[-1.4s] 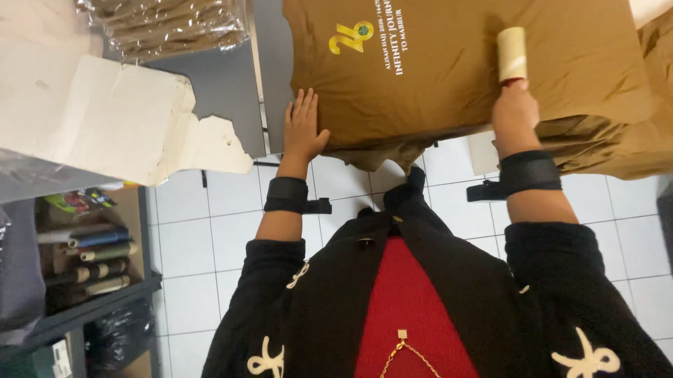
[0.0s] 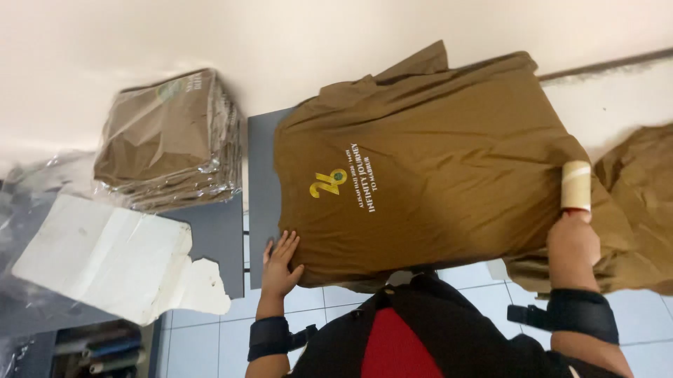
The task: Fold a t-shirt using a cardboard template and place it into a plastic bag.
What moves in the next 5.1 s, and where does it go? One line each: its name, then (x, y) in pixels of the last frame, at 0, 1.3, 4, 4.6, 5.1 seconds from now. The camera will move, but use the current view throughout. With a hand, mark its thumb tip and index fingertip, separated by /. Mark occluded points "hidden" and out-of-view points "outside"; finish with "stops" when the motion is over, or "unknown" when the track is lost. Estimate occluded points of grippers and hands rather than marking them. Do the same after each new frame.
lint roller with red handle: (576, 192) (375, 212) hidden hidden hidden
white cardboard template: (118, 260) (118, 260) (146, 300) (194, 316) (414, 276)
left hand: (301, 265)/(297, 235) (309, 251)/(308, 225) (205, 327)/(204, 318) (269, 369)/(250, 356) (272, 347)/(271, 335)
right hand: (554, 191)/(575, 196) (393, 231)/(405, 227) (456, 287)/(458, 274) (289, 354)/(275, 353) (587, 267)/(607, 249)

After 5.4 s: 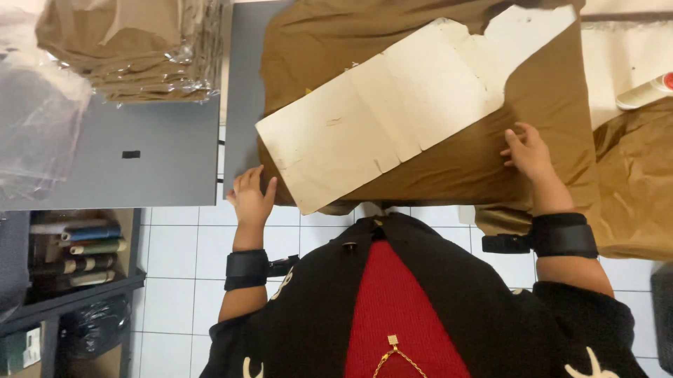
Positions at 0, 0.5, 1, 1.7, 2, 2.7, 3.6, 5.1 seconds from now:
white cardboard template: (405, 105) (391, 113) (375, 106) (390, 98) (395, 98) (392, 102) (415, 82) (434, 76)
left hand: (276, 180)/(263, 166) (281, 177)/(252, 157) (255, 169)/(234, 154) (268, 138)/(265, 119) (290, 136)/(294, 116) (281, 135)/(269, 122) (301, 126)/(292, 102) (299, 133)/(289, 110)
right hand: (510, 130)/(524, 118) (459, 165)/(456, 133) (448, 164)/(444, 134) (465, 141)/(464, 131) (468, 122)/(495, 115) (485, 103)/(494, 103) (497, 114)/(523, 90) (529, 117)/(547, 99)

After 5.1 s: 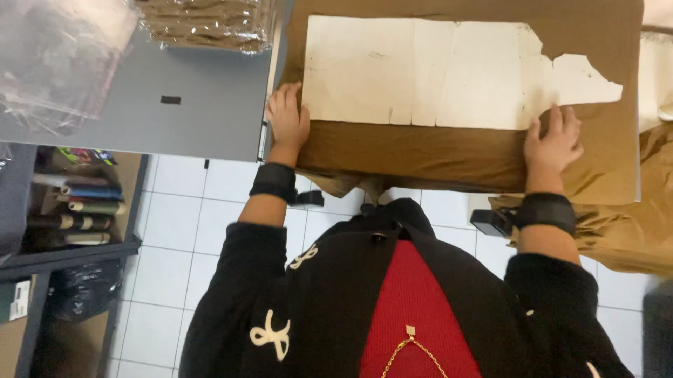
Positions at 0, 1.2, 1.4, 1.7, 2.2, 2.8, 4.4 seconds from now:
brown printed t-shirt: (452, 145) (438, 176) (450, 191) (449, 213) (450, 139) (473, 90) (392, 116)
white cardboard template: (447, 73) (446, 59) stops
left hand: (304, 113)/(297, 89) (315, 244)/(311, 240) (299, 251)/(300, 246) (249, 242)/(256, 233) (257, 26)/(267, 30) (312, 124)/(309, 106) (296, 134)/(294, 110)
right hand: (533, 128)/(554, 113) (570, 244)/(564, 235) (591, 247)/(576, 244) (613, 222)/(629, 204) outside/(656, 93) (554, 145)/(576, 120) outside

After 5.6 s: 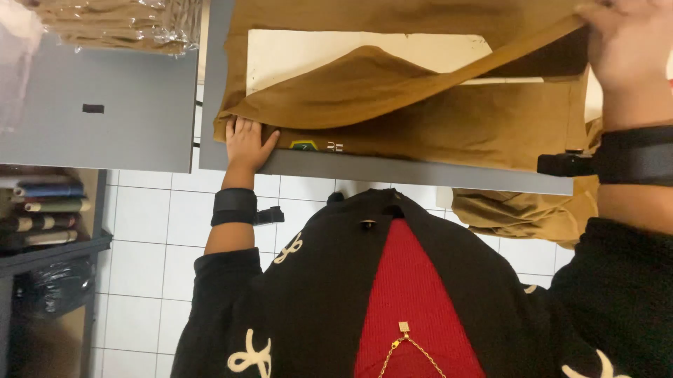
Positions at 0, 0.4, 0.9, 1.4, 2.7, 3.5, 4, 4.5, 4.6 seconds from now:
brown printed t-shirt: (410, 94) (402, 96) (414, 89) (429, 87) (411, 63) (439, 46) (455, 52) (460, 50) (462, 54)
left hand: (277, 133)/(259, 113) (279, 138)/(253, 109) (274, 142)/(247, 116) (264, 159)/(250, 136) outside (298, 102)/(300, 104) (375, 166)/(375, 168) (346, 116)/(345, 73) (345, 111)/(356, 73)
right hand: (598, 36)/(583, 29) (557, 131)/(540, 124) (548, 159)/(532, 141) (568, 162)/(551, 146) outside (586, 79)/(583, 79) (405, 150)/(387, 102) (428, 166)/(436, 157) (428, 174)/(425, 163)

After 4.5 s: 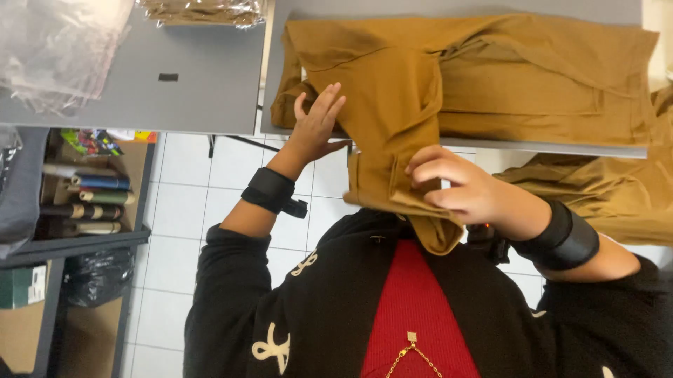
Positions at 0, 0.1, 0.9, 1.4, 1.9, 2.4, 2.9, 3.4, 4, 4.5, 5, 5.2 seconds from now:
brown printed t-shirt: (457, 84) (461, 85) (457, 108) (462, 120) (456, 126) (454, 124) (444, 121) (451, 132) (454, 127) (467, 119) (474, 98) (469, 91)
left hand: (348, 144)/(345, 103) (346, 138)/(356, 102) (329, 143)/(350, 117) (285, 137)/(298, 123) (309, 139)/(296, 111) (291, 103)/(279, 103) (266, 96)/(262, 96) (269, 101)/(262, 102) (273, 100)/(267, 99) (313, 105)/(297, 85) (347, 109)/(344, 84) (348, 103)/(350, 77)
right hand: (425, 205)/(432, 197) (428, 209)/(423, 199) (616, 125)/(622, 102) outside (567, 160)/(589, 137) (641, 133)/(654, 128) (615, 82)/(631, 98) (665, 88)/outside (652, 126)/outside (591, 158)/(614, 133) (541, 125)/(545, 111) (427, 204)/(408, 197)

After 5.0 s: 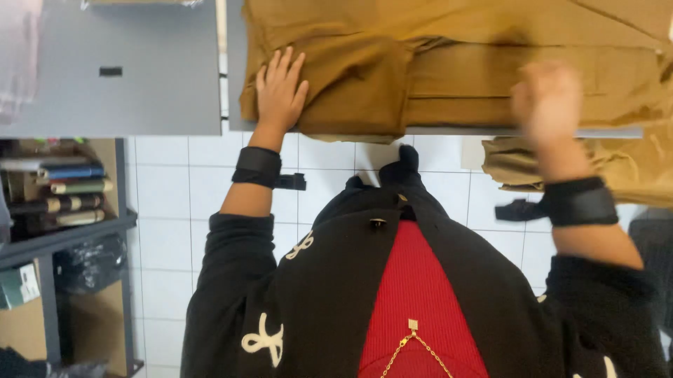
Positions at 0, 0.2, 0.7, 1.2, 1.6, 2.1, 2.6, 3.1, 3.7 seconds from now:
brown printed t-shirt: (447, 63) (436, 56) (435, 48) (432, 56) (448, 65) (487, 59) (524, 59) (501, 78) (494, 53)
left hand: (306, 82)/(300, 53) (306, 76)/(305, 44) (302, 75)/(304, 45) (312, 92)/(309, 58) (320, 100)/(316, 51) (320, 96)/(335, 77) (335, 79)/(337, 72) (336, 74)/(340, 56) (336, 85)/(310, 49)
right hand: (521, 92)/(525, 76) (396, 184)/(375, 179) (337, 143)/(338, 130) (405, 189)/(402, 179) (470, 214)/(468, 205) (620, 220)/(624, 206) outside (635, 65)/(640, 74) (640, 49)/(665, 28)

